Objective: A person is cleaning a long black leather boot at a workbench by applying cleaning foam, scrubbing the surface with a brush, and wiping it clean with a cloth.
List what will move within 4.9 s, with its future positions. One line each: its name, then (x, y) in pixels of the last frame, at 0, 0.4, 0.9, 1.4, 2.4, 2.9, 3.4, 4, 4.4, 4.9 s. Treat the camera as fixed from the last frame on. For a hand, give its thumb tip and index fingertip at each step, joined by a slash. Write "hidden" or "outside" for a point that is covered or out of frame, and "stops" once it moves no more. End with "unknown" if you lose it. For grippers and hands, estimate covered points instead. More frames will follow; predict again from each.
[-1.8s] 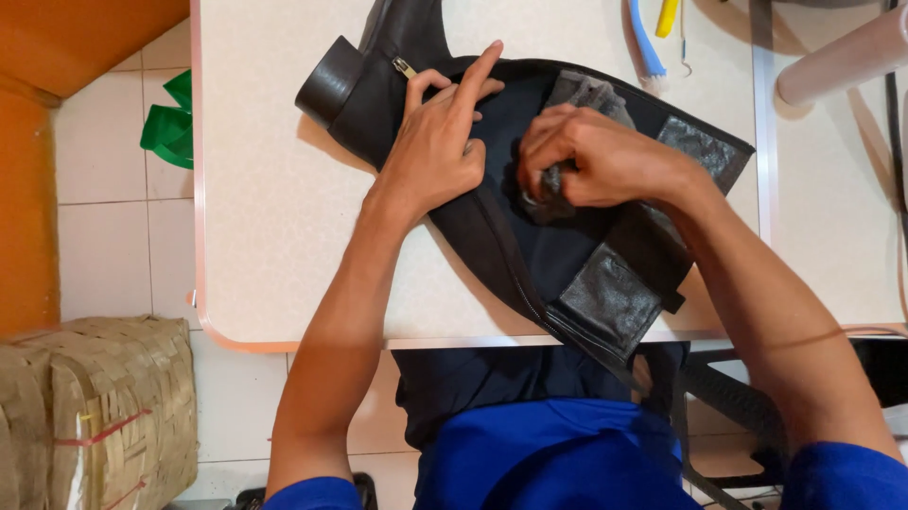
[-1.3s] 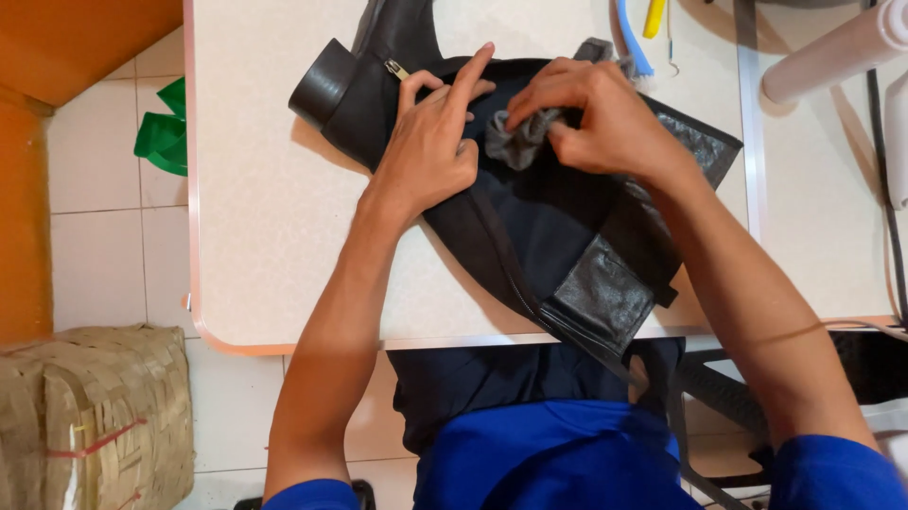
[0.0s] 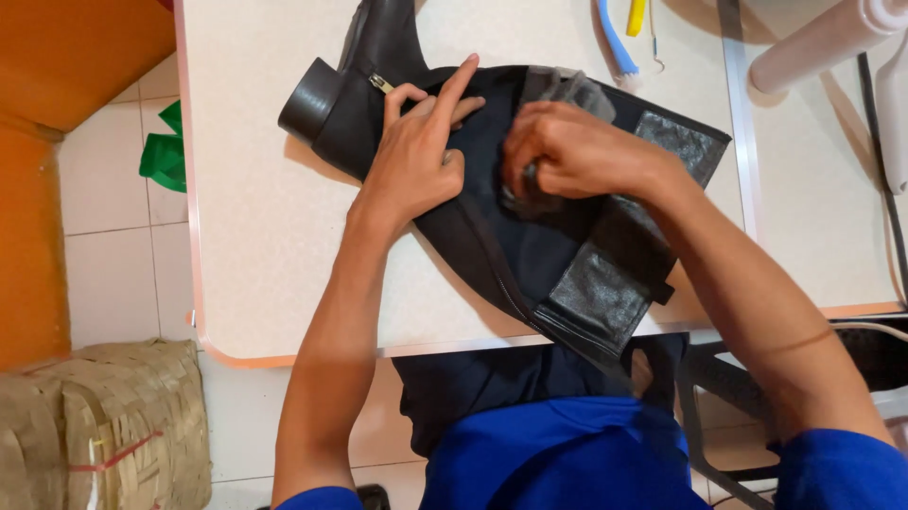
long black leather boot: (494, 191) (497, 196) (499, 179) (502, 181) (503, 195) (503, 189) (506, 193) (510, 189) (503, 187) (498, 173)
gray cloth: (556, 130) (542, 122) (795, 157) (792, 203) stops
pale pink foam pump bottle: (823, 42) (823, 42) (823, 42) (823, 42) (823, 42) (823, 42) (810, 33) (777, 39) (578, 170) (505, 213)
left hand: (437, 156)/(477, 59) (440, 153)/(478, 59) (446, 170)/(511, 99) (465, 204)/(499, 180) (407, 268)/(390, 212) (419, 273)/(431, 232) (425, 278)/(438, 230) (437, 275)/(446, 242) (436, 279)/(444, 250) (447, 289)/(446, 249)
right hand: (557, 167)/(521, 199) (555, 149)/(482, 144) (830, 192)/(765, 149) (847, 294)/(834, 249) (689, 333)/(695, 324) (837, 319)/(869, 184) (796, 11)/(830, 25) (823, 18)/outside (544, 198)/(552, 105) (525, 237)/(447, 206)

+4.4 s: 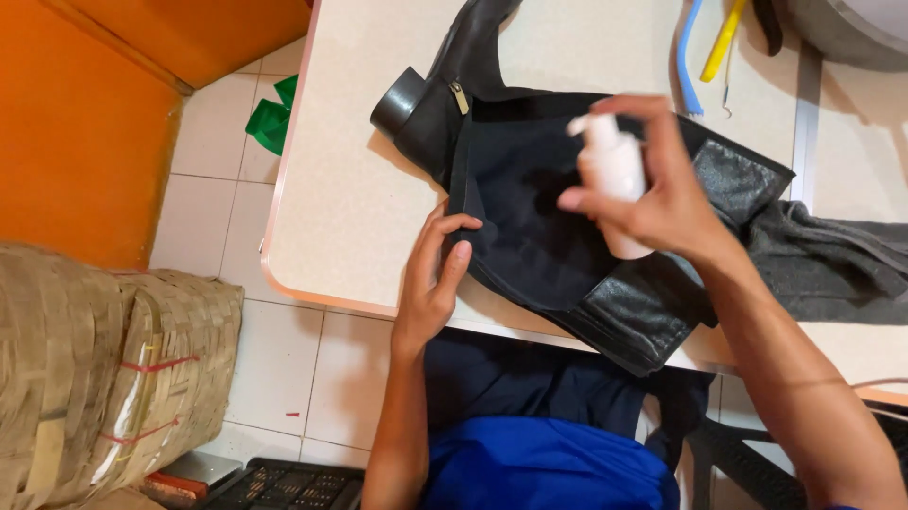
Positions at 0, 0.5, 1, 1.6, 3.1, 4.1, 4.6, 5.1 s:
long black leather boot: (546, 191) (544, 177) (548, 172) (548, 187) (562, 186) (560, 178) stops
pale pink foam pump bottle: (614, 181) (541, 215) (542, 211) (874, 90) (816, 92) stops
white long-handled brush: outside outside outside outside hidden (643, 217) (630, 208) (629, 189)
left hand: (464, 244)/(479, 227) (471, 256)/(479, 224) (478, 262)/(483, 229) (492, 257)/(503, 229) (393, 68)/(403, 62) (459, 95)/(474, 91) (474, 160)/(448, 164) (489, 157)/(457, 175)
right hand: (577, 199)/(602, 116) (555, 240)/(491, 195) (565, 233)/(498, 183) (826, 93)/outside outside (629, 224)/(569, 184) (614, 209)/(556, 185) (612, 203)/(561, 187)

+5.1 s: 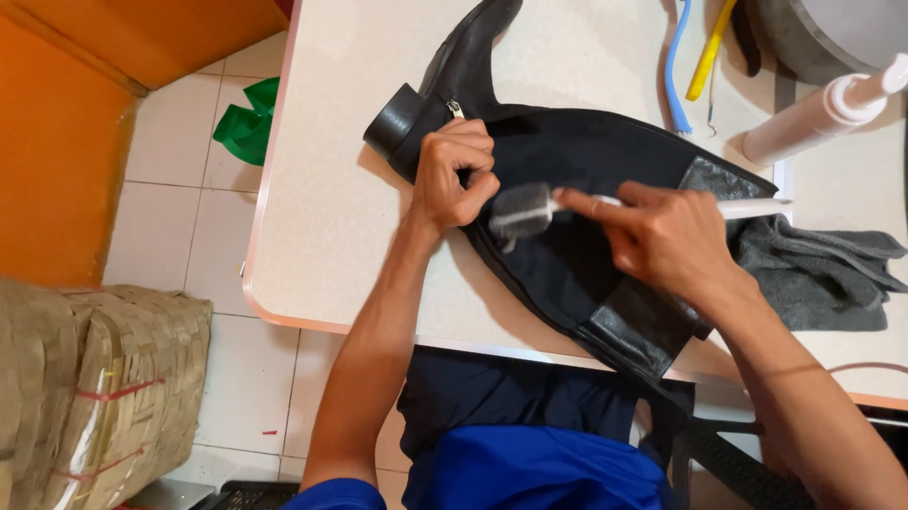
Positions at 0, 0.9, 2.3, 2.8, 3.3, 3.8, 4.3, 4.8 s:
long black leather boot: (553, 191) (551, 200) (540, 203) (541, 201) (534, 201) (536, 193) stops
white long-handled brush: (636, 210) (639, 195) outside outside (794, 159) (639, 209) (632, 209) (646, 195)
right hand: (613, 221)/(562, 205) (610, 207)/(556, 184) outside unknown

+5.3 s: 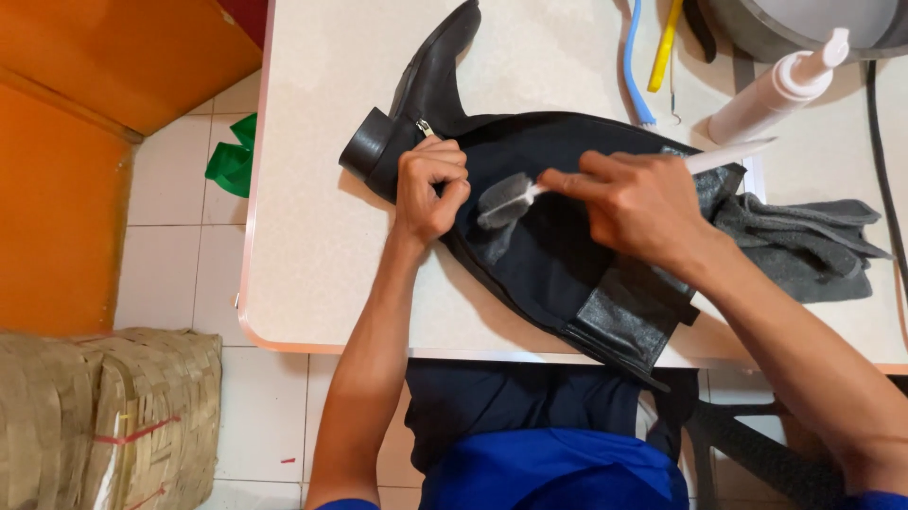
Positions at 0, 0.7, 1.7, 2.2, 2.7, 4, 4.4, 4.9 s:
white long-handled brush: (621, 173) (585, 207) (610, 209) (605, 220) (601, 220) (639, 247) (612, 240) (601, 248)
left hand: (468, 179)/(437, 205) (466, 178)/(436, 204) (478, 180)/(481, 200) (419, 446)/(402, 423) outside/(437, 506) (417, 487)/(410, 467) (490, 300)/(451, 298) (471, 281)/(473, 318)
right hand: (589, 197)/(537, 190) (567, 216)/(515, 199) (585, 224)/(535, 205) (584, 226)/(539, 195) (579, 224)/(532, 210) (616, 254)/(568, 234) (588, 246)/(543, 226) (579, 243)/(539, 222)

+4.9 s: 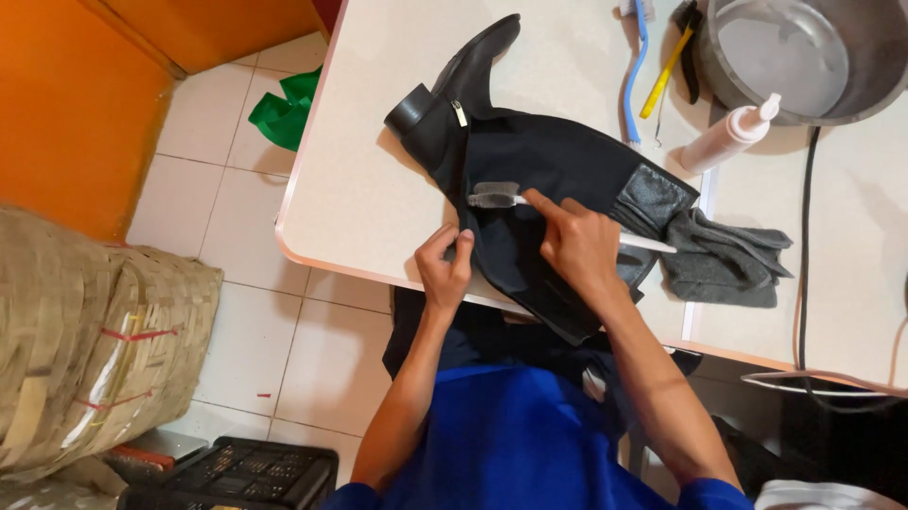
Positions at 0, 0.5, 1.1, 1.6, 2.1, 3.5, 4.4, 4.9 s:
white long-handled brush: (570, 221) (598, 180) (607, 154) (590, 182) (582, 170) (594, 151) (604, 163) (619, 162)
right hand: (555, 214)/(528, 192) (580, 199)/(539, 182) (587, 187)/(548, 178) (579, 201)/(547, 201) (561, 190)/(535, 199) (562, 168)/(537, 171) (560, 180)/(541, 190) (571, 170)/(547, 179)

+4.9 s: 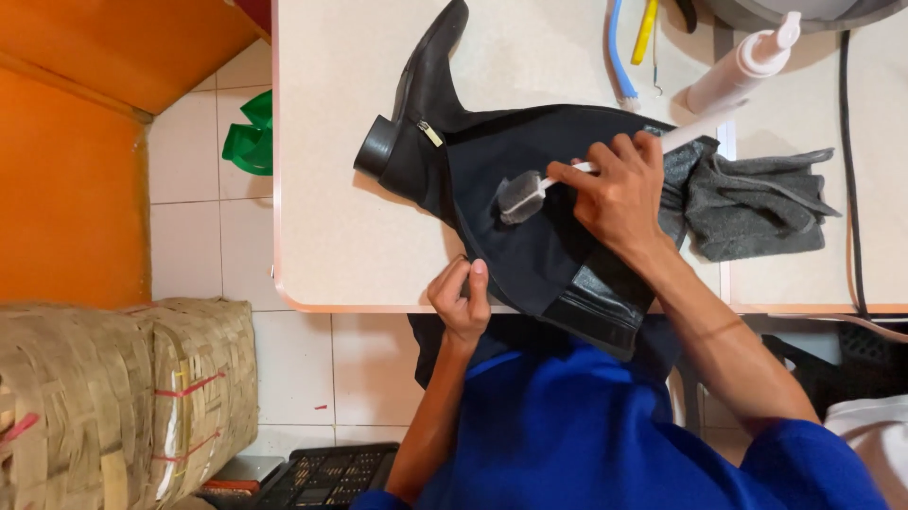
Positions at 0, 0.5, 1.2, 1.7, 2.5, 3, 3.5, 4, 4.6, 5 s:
gray cloth: (756, 203) (756, 203) (756, 203) (756, 203) (697, 181) (554, 194) (551, 207) (550, 201) (557, 181) (560, 180)
white long-handled brush: (621, 156) (588, 137) outside (845, 81) stops
left hand: (475, 259)/(475, 294) (472, 260)/(474, 294) (477, 262)/(472, 293) (478, 261)/(470, 294) (482, 261)/(474, 284) (476, 255)/(476, 280) (474, 254)/(474, 280) (478, 258)/(468, 253) stops
right hand: (568, 162)/(543, 176) (548, 146)/(529, 163) outside (841, 78)/outside (707, 172)/(708, 153) (513, 215)/(501, 206) (503, 230)/(494, 218) (511, 234)/(496, 223) (502, 230)/(489, 203) (513, 223)/(500, 221)

